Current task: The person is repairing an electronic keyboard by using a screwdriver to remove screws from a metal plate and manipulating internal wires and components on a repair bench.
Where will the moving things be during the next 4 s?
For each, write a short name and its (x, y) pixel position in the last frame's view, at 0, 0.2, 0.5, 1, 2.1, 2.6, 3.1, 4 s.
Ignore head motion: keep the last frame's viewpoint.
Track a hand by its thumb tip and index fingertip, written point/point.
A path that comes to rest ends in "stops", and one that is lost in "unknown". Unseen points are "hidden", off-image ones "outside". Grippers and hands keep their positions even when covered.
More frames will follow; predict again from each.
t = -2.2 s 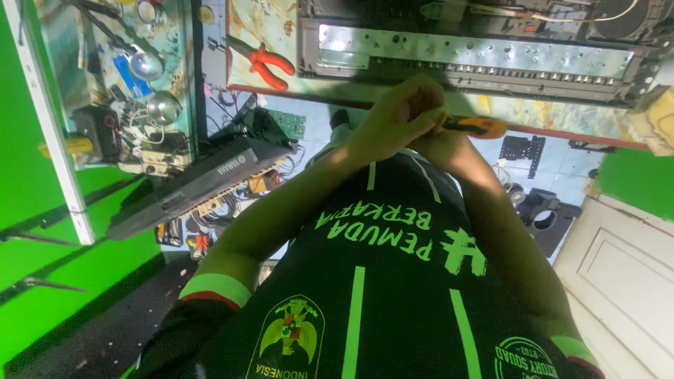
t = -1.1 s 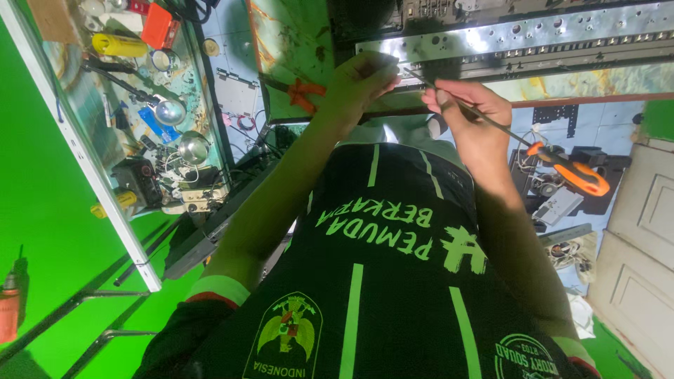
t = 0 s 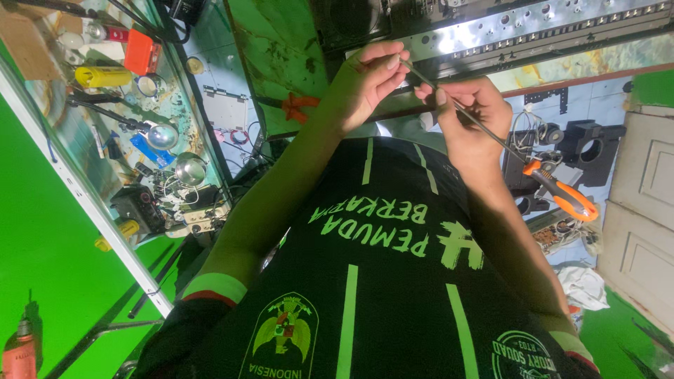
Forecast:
orange and black screwdriver: (510, 149) (511, 149) (517, 147) (524, 142) (523, 148) (526, 143) (521, 142) (509, 127)
left hand: (390, 61)/(398, 49) (392, 64)/(398, 51) (389, 70)/(395, 59) (394, 78)/(398, 65) (384, 76)/(393, 63) (385, 77)/(395, 66) (386, 85)/(393, 81) (372, 74)/(373, 56)
right hand: (440, 93)/(443, 88) (439, 93)/(442, 87) (437, 93)/(438, 88) (435, 90)/(433, 85) (429, 96)/(432, 91) (431, 97)/(432, 91) (424, 101)/(425, 93) (433, 80)/(435, 76)

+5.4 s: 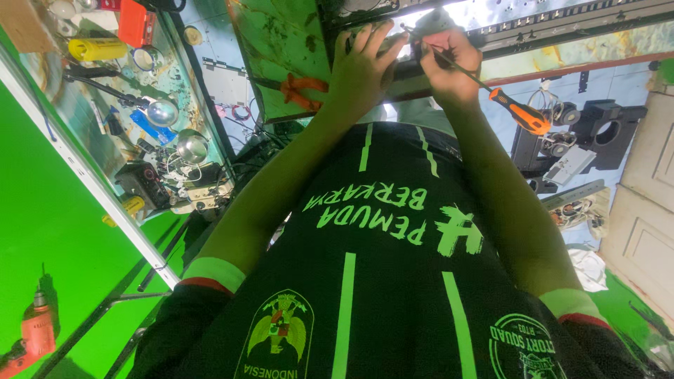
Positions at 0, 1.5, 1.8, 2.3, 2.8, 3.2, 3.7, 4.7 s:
orange and black screwdriver: (492, 92) (446, 39) (441, 34) (450, 28) (440, 14) hidden hidden (392, 27)
left hand: (390, 65)/(404, 35) (375, 49)/(392, 28) (428, 56)/(425, 32) (439, 44)/(430, 33) (422, 28)/(423, 16) (423, 33)/outside (412, 46)/outside (393, 48)/outside
right hand: (422, 46)/(428, 43) (411, 35)/(411, 31) (412, 39)/(409, 31) (438, 37)/(428, 25) (459, 26)/(441, 6) (432, 17)/(411, 1) (403, 21)/outside (400, 35)/(384, 13)

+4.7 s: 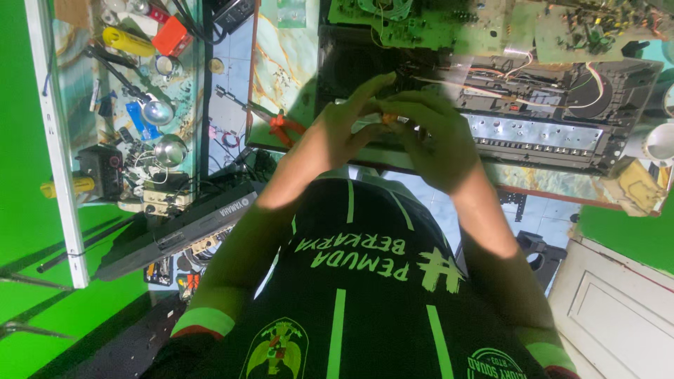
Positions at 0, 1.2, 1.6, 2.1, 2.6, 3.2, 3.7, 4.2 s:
orange and black screwdriver: (389, 118) (391, 110) (387, 116) (385, 116) (385, 113) (376, 110) stops
left hand: (385, 131)/(387, 74) (385, 128)/(387, 70) (390, 128)/(382, 68) (380, 131)/(375, 71) (377, 128)/(377, 65) (381, 125)/(376, 64) (373, 120)/(375, 64) (374, 122)/(381, 102)
right hand: (394, 125)/(387, 108) (384, 117)/(399, 108) (393, 116)/(383, 100) (380, 123)/(381, 99) (367, 115)/(383, 103) (373, 115)/(377, 95) (386, 115)/(376, 97) (384, 122)/(374, 102)

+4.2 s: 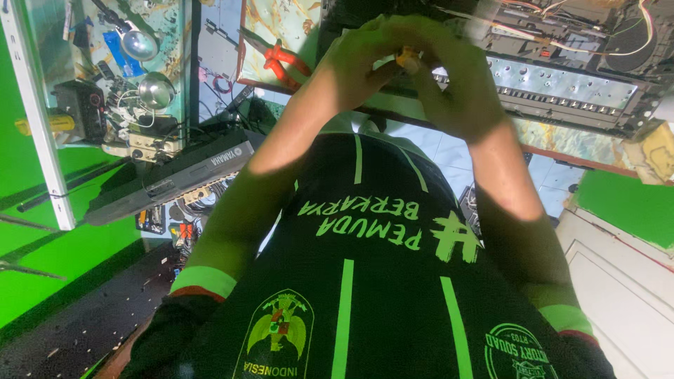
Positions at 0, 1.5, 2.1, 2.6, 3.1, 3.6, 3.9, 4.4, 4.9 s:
orange and black screwdriver: (405, 58) (410, 50) (343, 23) (333, 63) (359, 66) (406, 16) (491, 37) (517, 84) (508, 78)
left hand: (397, 69)/(408, 44) (406, 64)/(417, 36) (349, 22)/(364, 15) (318, 52)/(323, 44) (363, 67)/(366, 59) (415, 27)/(413, 32) (477, 53)/(471, 56) (507, 91)/(496, 90) (500, 86)/(494, 85)
right hand: (415, 67)/(407, 40) (408, 52)/(410, 27) (402, 85)/(398, 68) (413, 97)/(417, 95) (440, 93)/(430, 107) (470, 107)/(464, 105) (521, 113)/(505, 125) (542, 111)/(550, 109) (529, 85)/(542, 76)

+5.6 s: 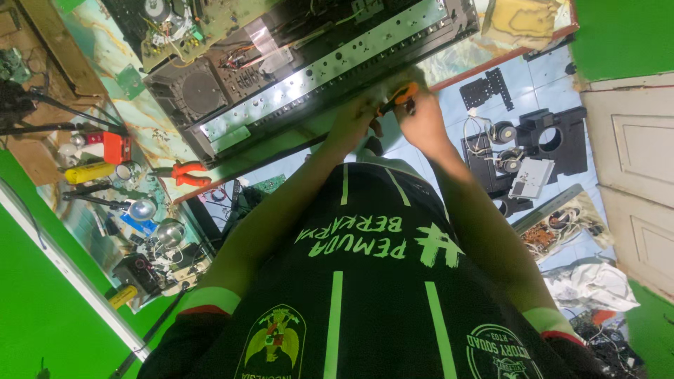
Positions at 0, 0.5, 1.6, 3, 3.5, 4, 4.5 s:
orange and black screwdriver: (391, 102) (360, 110) (362, 101) (379, 171) (379, 175) (380, 170) (383, 169)
left hand: (374, 105)/(382, 109) (348, 112)/(356, 105) (314, 122)/(315, 119) (275, 125)/(282, 117) (275, 116)/(288, 109) (272, 114)/(289, 110) (267, 112)/(285, 103)
right hand: (400, 108)/(399, 99) (366, 115)/(363, 109) (321, 127)/(321, 123) (313, 139)/(302, 125) (305, 139)/(302, 127) stops

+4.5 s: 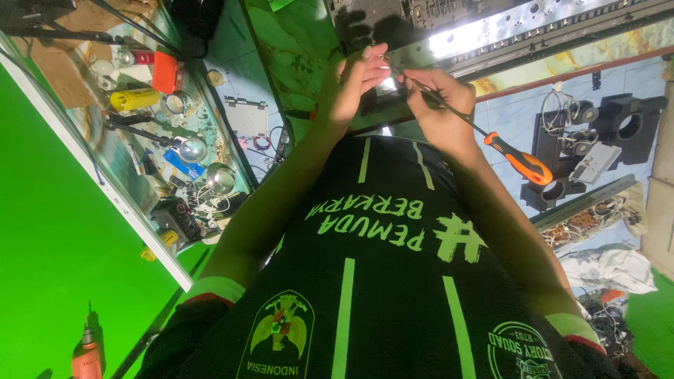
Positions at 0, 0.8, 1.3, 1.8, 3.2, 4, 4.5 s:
orange and black screwdriver: (487, 136) (465, 121) (463, 119) (457, 116) (419, 55) (398, 64) (404, 62)
left hand: (364, 53)/(381, 46) (367, 95)/(374, 70) (369, 101)/(378, 76) (371, 100)/(378, 75) (399, 84)/(398, 42) (400, 73)/(404, 46) (396, 75)/(384, 45)
right hand: (407, 85)/(408, 72) (402, 86)/(402, 76) (403, 85)/(404, 76) (402, 87)/(400, 79) (386, 69)/(386, 62) (399, 70)/(383, 52) (375, 62)/(395, 48)

